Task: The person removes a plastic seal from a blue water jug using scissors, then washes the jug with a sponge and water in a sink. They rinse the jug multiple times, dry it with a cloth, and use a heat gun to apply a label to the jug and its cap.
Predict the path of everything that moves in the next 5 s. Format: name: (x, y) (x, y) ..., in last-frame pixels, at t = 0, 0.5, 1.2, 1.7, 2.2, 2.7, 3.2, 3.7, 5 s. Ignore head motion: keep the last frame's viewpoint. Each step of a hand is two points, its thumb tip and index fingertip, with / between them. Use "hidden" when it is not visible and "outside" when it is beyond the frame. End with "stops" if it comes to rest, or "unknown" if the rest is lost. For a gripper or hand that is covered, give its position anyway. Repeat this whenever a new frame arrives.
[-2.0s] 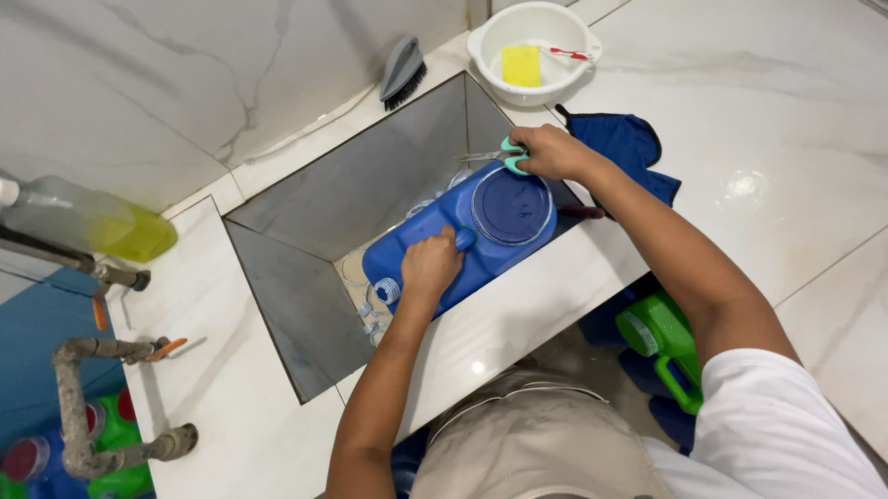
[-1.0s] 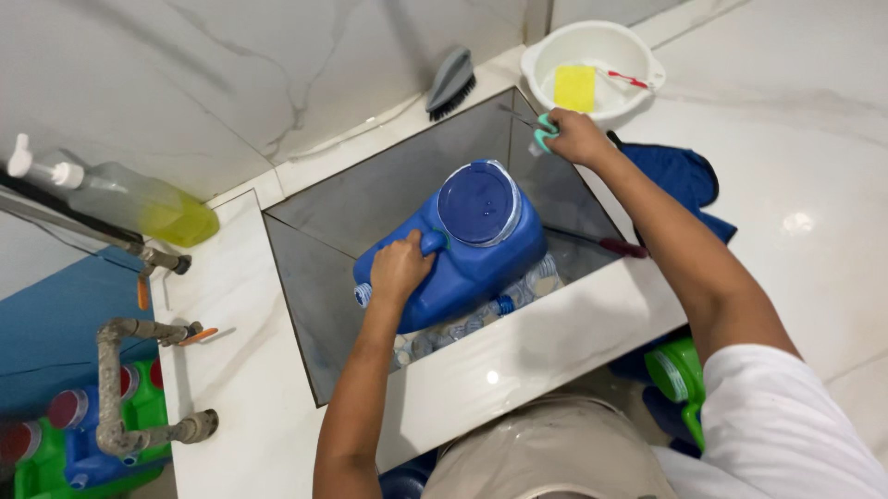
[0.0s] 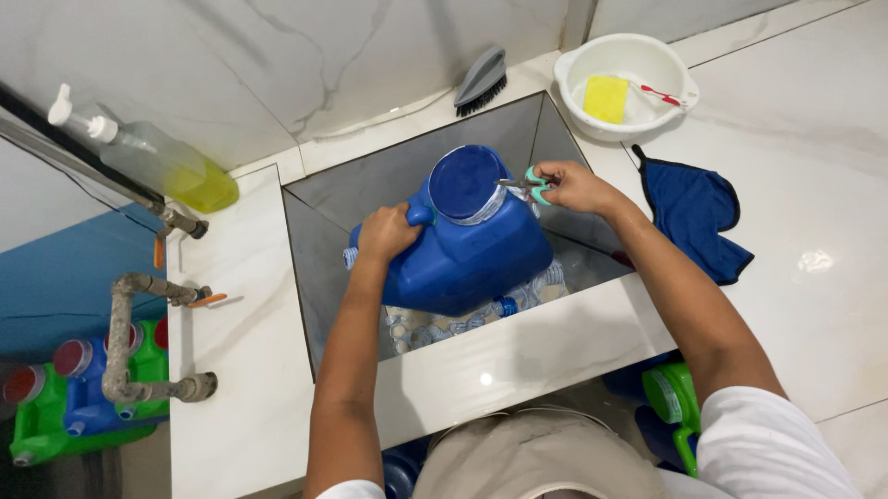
blue water jug: (455, 249) (467, 243) (457, 266) (438, 245) (446, 227) (446, 222) (449, 227) (451, 229) (465, 247)
dark blue jug cap: (466, 182) (489, 153) (492, 220) (389, 175) (367, 179) (371, 174) (380, 173) (392, 171) (464, 171)
mint-handled scissors: (527, 184) (489, 225) (559, 127) (620, 42) (570, 168) (518, 255) (525, 263) (531, 231) hidden
yellow sponge: (605, 98) (605, 98) (605, 98) (605, 98) (605, 98) (605, 98) (605, 98) (605, 98) (583, 104)
large clear plastic seal: (488, 211) (480, 217) (513, 115) (543, 23) (523, 192) hidden hidden hidden hidden
small plastic spout seal: (351, 258) (356, 268) (362, 281) (422, 255) (478, 230) (486, 224) (492, 238) (501, 251) hidden
left hand: (420, 224)/(408, 218) (458, 211)/(449, 211) (436, 252)/(426, 246) (388, 230)/(382, 241) (428, 178)/(432, 184) (438, 177)/(443, 185) (440, 181)/(445, 191) (454, 192)/(457, 202) (444, 233)/(424, 219)
right hand: (540, 196)/(531, 187) (479, 250)/(474, 235) unknown

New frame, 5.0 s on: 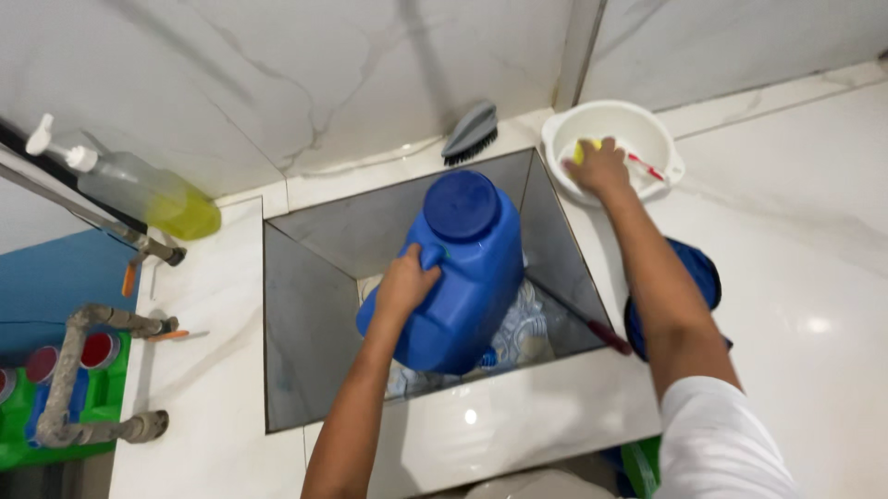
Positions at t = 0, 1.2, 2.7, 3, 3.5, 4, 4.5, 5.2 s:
blue water jug: (455, 281) (452, 292) (397, 294) (400, 288) (409, 286) (415, 280) (401, 294) (400, 299)
dark blue jug cap: (461, 205) (500, 216) (321, 241) (336, 228) (367, 222) (426, 308) (365, 349) (313, 330)
yellow sponge: (586, 150) hidden (455, 244) (384, 224) (405, 186) (413, 215) (369, 227) (402, 232)
left hand: (435, 265)/(416, 250) (455, 270)/(430, 269) (328, 283)/(331, 303) (339, 269)/(338, 285) (353, 266)/(352, 273) (399, 242)/(373, 215) (388, 271)/(366, 236) (409, 295)/(393, 281)
right hand: (560, 165)/(578, 143) (443, 232)/(445, 222) (444, 245)/(448, 242) (397, 240)/(395, 225) (413, 199)/(414, 183) (426, 219)/(419, 208) (370, 217)/(383, 215) (408, 218)/(402, 222)

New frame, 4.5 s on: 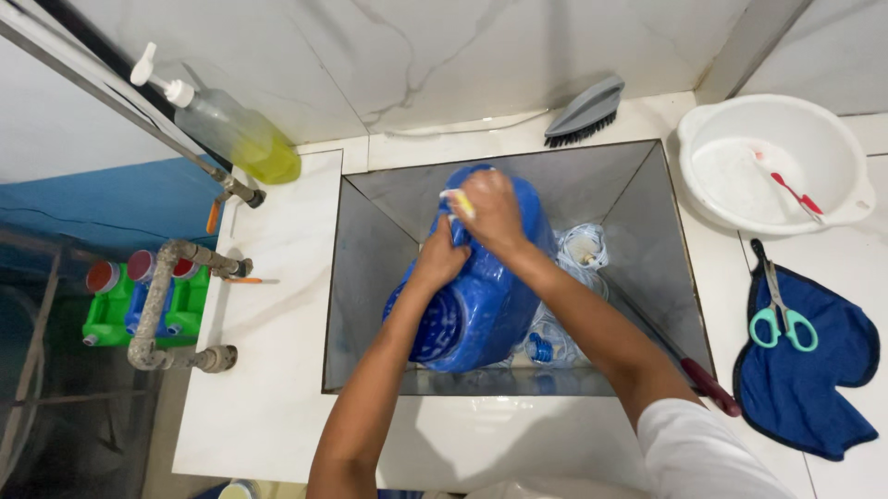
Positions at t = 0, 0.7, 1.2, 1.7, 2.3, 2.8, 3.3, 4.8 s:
blue water jug: (475, 274) (475, 283) (460, 281) (493, 268) (519, 263) (510, 284) (510, 286) (496, 248)
dark blue jug cap: (430, 323) (385, 298) (398, 325) (510, 259) (571, 237) (579, 251) (568, 244) (522, 161)
yellow sponge: (461, 205) (491, 210) (464, 224) (523, 199) (544, 191) (517, 208) (524, 193) (741, 170)
orange valve lever: (212, 218) (212, 218) (212, 218) (212, 218) (212, 218) (218, 194) (200, 198) (200, 198)
left hand: (466, 249)/(449, 208) (486, 282)/(470, 262) (414, 223)/(401, 222) (457, 203)/(432, 175) (314, 169)/(304, 160) (206, 185)/(208, 197) (492, 279)/(492, 235) (478, 190)/(458, 166)
right hand: (461, 193)/(474, 191) (496, 195)/(488, 198) (449, 243)/(453, 237) (523, 208)/(520, 207) (542, 202)/(552, 180) (535, 226)/(531, 200) (546, 201)/(547, 177) (425, 127)/(420, 142)

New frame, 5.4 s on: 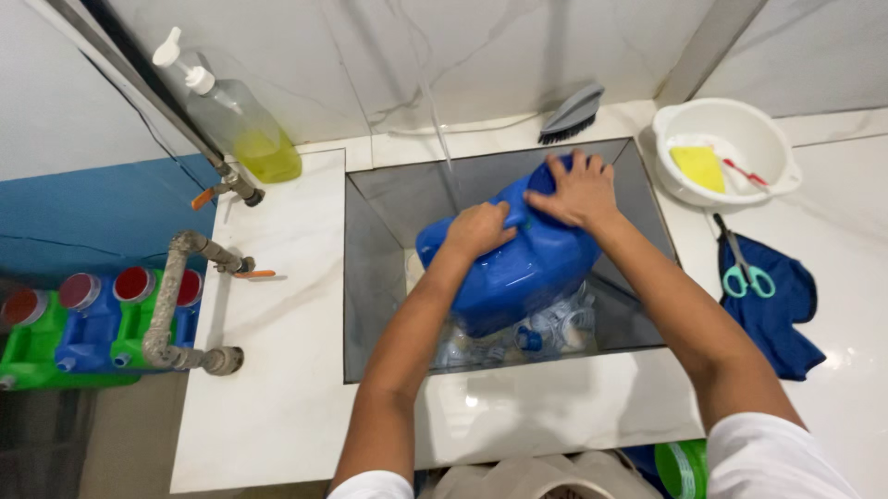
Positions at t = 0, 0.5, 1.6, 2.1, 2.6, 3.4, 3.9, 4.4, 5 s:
blue water jug: (516, 256) (527, 256) (485, 264) (501, 283) (497, 279) (499, 266) (474, 257) stops
dark blue jug cap: (566, 180) (594, 191) (510, 254) (416, 172) (430, 144) (328, 215) (287, 256) stops
left hand: (514, 233)/(499, 218) (526, 233)/(515, 217) (464, 235)/(472, 231) (487, 285)/(485, 269) (484, 276)/(479, 260) (481, 264)/(473, 248) (446, 231)/(424, 228) (436, 224)/(419, 219) (451, 248)/(440, 241)
right hand: (527, 203)/(550, 157) (536, 211)/(544, 202) (533, 281)/(474, 244) (423, 146)/(427, 145) (448, 180)/(437, 173) (338, 247)/(320, 231) (438, 144)/(435, 152) (422, 145)/(417, 153) (662, 174)/(681, 148)

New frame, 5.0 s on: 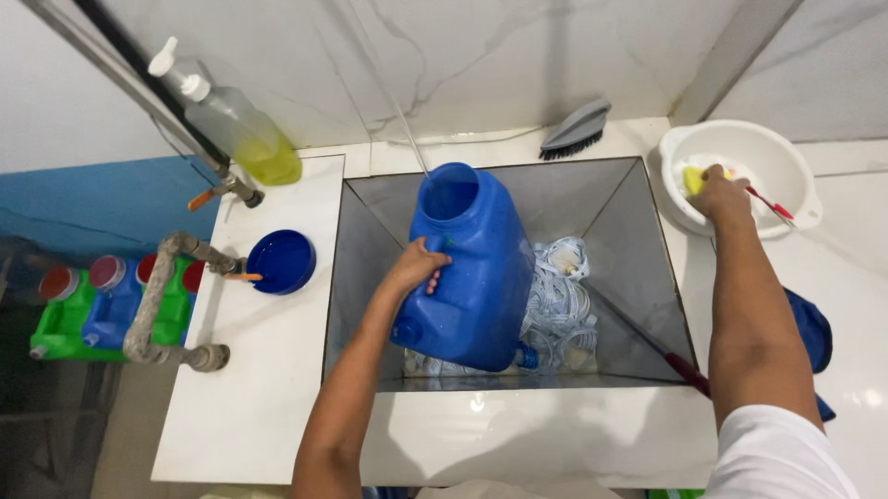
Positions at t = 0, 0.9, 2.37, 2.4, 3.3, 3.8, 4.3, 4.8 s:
blue water jug: (469, 270) (530, 325) (511, 302) (516, 305) (527, 350) (509, 337) (487, 296) (487, 294)
yellow sponge: (701, 179) hidden hidden hidden hidden hidden hidden (550, 312)
left hand: (449, 259)/(440, 250) (533, 393)/(538, 379) (514, 363)/(516, 358) (514, 368)/(516, 363) (511, 430)/(510, 429) (495, 414)/(495, 406) (510, 316)/(511, 310) (488, 308)/(491, 295)
right hand: (679, 194)/(704, 167) (513, 314)/(506, 303) (537, 304)/(525, 294) (531, 299)/(519, 288) (536, 286)/(527, 274) (527, 279)/(517, 266) (573, 297)/(564, 286) (543, 282)/(532, 271)

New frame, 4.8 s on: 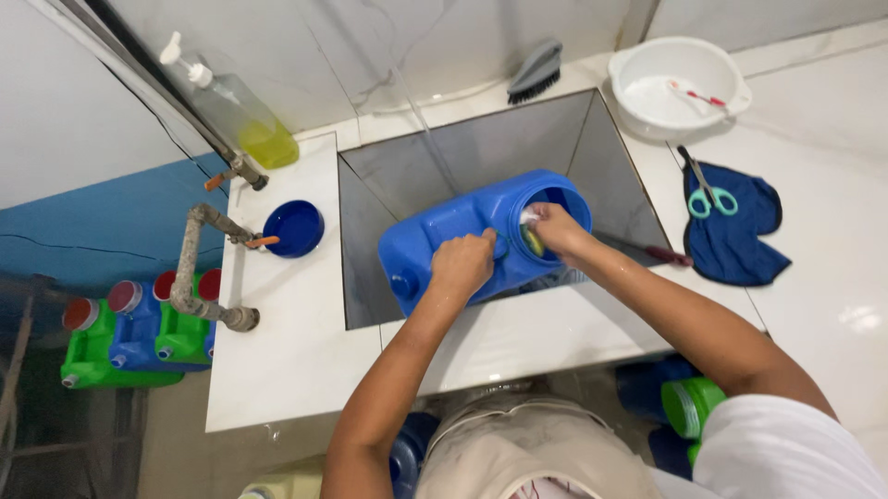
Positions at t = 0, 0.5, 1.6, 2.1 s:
blue water jug: (479, 238) (476, 226) (473, 205) (472, 224)
yellow sponge: (533, 238) (650, 93) (655, 105) (655, 105)
left hand: (481, 249)/(482, 240) (452, 212)/(435, 200) (462, 169)/(437, 155) (446, 199)/(450, 200)
right hand: (527, 223)/(515, 216) (604, 87)/(600, 75) (413, 120)/(411, 129) (442, 197)/(419, 165)

